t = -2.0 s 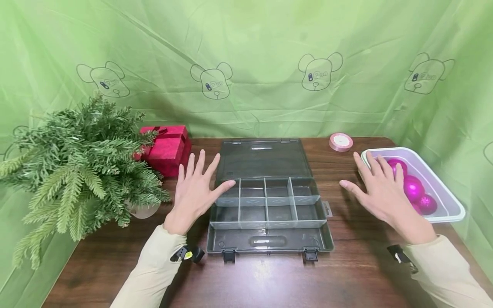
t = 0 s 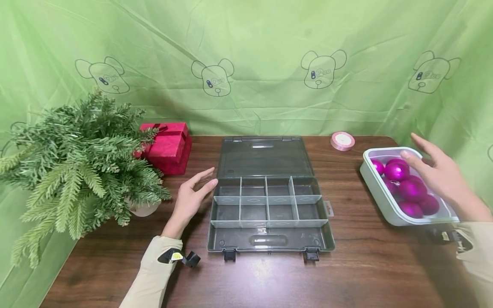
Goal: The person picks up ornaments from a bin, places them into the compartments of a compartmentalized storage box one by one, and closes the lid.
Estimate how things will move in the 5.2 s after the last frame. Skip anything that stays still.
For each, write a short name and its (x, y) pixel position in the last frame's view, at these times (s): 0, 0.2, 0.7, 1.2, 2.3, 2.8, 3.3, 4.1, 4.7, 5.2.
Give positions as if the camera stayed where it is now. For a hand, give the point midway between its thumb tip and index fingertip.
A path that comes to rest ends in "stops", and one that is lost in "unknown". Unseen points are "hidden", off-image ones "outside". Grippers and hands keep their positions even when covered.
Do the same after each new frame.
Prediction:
magenta ball ornament: (397, 170) (397, 170) (397, 170) (396, 170) (397, 164) (387, 157) (362, 152) (319, 154) (293, 161) (275, 165)
left hand: (211, 176) (211, 178) (214, 182) stops
right hand: (412, 142) (413, 145) (410, 152) (405, 162) (403, 160) (393, 153) (369, 149) (325, 153) (296, 158) (275, 163)

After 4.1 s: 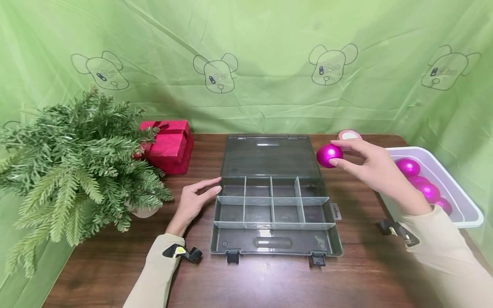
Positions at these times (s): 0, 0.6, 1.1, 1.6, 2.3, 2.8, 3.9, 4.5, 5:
magenta ball ornament: (329, 156) (302, 163) (282, 167) (272, 169) (248, 175) (237, 181) (233, 186) stops
right hand: (335, 154) (304, 160) (282, 165) (271, 169) (246, 173) (234, 178) (230, 184) (241, 177) (278, 160)

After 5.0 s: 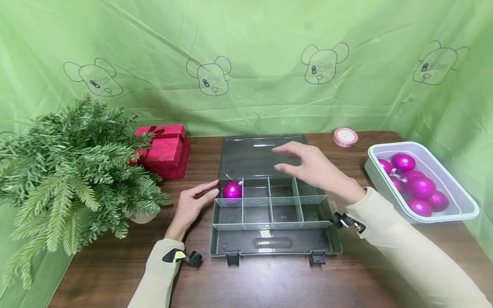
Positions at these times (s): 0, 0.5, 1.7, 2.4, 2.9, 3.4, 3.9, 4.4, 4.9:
magenta ball ornament: (421, 187) (421, 187) (421, 187) (421, 187) (421, 186) (416, 169) (383, 158) (345, 157) (308, 160)
right hand: (274, 160) (320, 152) (407, 161) (423, 179) (425, 181) (418, 164) (390, 155) (349, 153) (309, 156)

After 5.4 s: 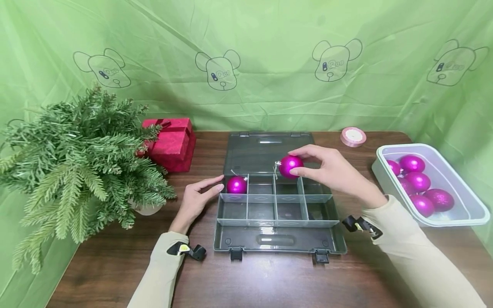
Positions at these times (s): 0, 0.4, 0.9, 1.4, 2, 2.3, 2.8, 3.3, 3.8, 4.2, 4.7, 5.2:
magenta ball ornament: (291, 167) (278, 171) (267, 179) (264, 182) (262, 186) stops
right hand: (290, 164) (276, 169) (264, 177) (259, 180) (267, 176) (286, 166) (325, 153) (360, 151) (387, 153) (401, 157) (420, 165) (427, 170)

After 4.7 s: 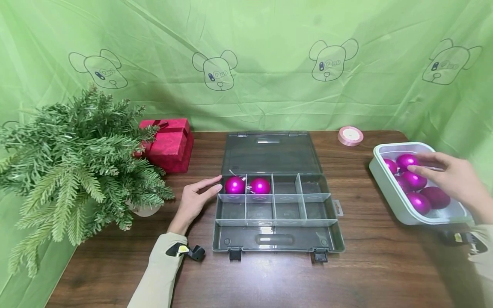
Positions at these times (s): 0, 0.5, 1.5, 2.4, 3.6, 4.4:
magenta ball ornament: (414, 180) (414, 180) (414, 179) (419, 164) (361, 151) (317, 159)
right hand: (416, 164) (423, 169) (420, 174) (426, 161) (367, 149) (319, 156)

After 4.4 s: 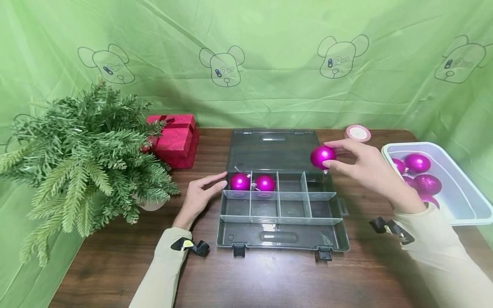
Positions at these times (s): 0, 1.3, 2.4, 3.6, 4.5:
magenta ball ornament: (324, 157) (293, 175) (292, 184) stops
right hand: (326, 155) (293, 174) (302, 174) (397, 160) (433, 187)

